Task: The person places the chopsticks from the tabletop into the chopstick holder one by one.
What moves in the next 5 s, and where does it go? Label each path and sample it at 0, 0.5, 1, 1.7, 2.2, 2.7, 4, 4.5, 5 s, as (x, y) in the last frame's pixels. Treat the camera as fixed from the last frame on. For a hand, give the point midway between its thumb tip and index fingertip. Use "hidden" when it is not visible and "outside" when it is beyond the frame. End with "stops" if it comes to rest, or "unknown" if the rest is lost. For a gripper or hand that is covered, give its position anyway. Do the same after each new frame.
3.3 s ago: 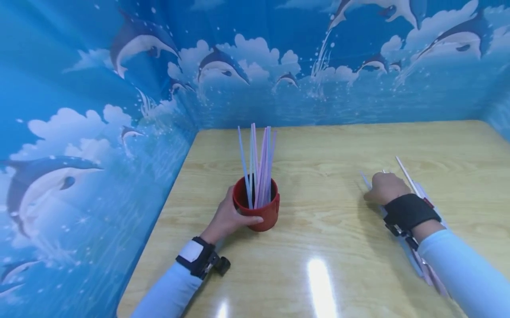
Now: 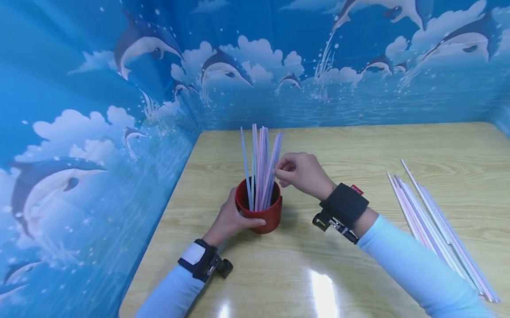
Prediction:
white chopstick: (406, 212) hidden hidden (269, 163) (274, 167) (274, 167) (274, 167) hidden hidden
pink chopstick: hidden hidden hidden hidden hidden (412, 236) (280, 168) stops

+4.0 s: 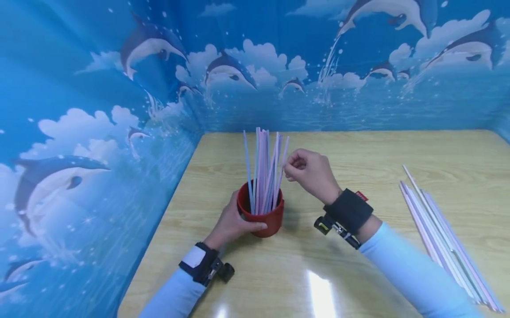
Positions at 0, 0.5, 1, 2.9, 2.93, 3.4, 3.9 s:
pale lilac chopstick: hidden hidden hidden hidden hidden (408, 225) (337, 117)

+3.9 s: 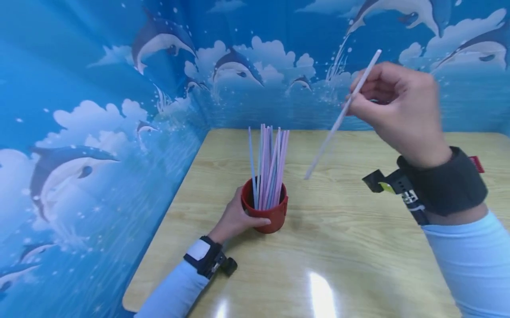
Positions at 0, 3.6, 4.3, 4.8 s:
pale pink chopstick: hidden (402, 214) (271, 166) hidden
right hand: (350, 98) (383, 190) (272, 168) unknown

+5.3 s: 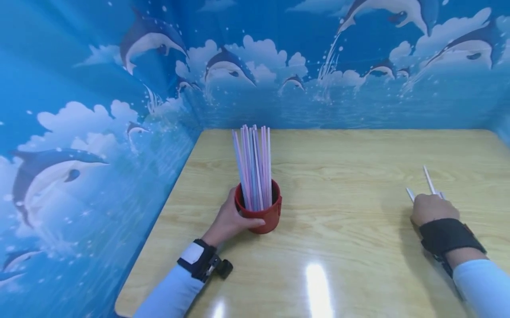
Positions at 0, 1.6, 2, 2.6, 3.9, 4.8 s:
pale green chopstick: hidden hidden (401, 211) (273, 151) hidden hidden
cream white chopstick: (431, 185) (431, 185) (431, 185) (431, 185) (417, 194) (264, 161)

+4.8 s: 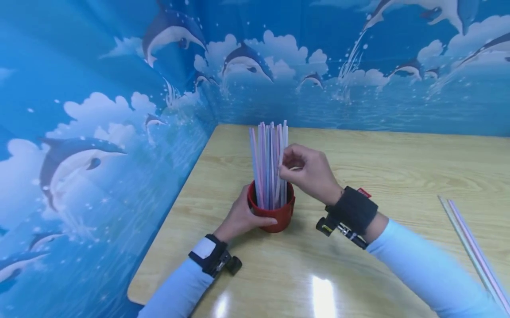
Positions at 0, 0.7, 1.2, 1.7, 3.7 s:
mint green chopstick: (465, 245) hidden hidden (440, 221) hidden

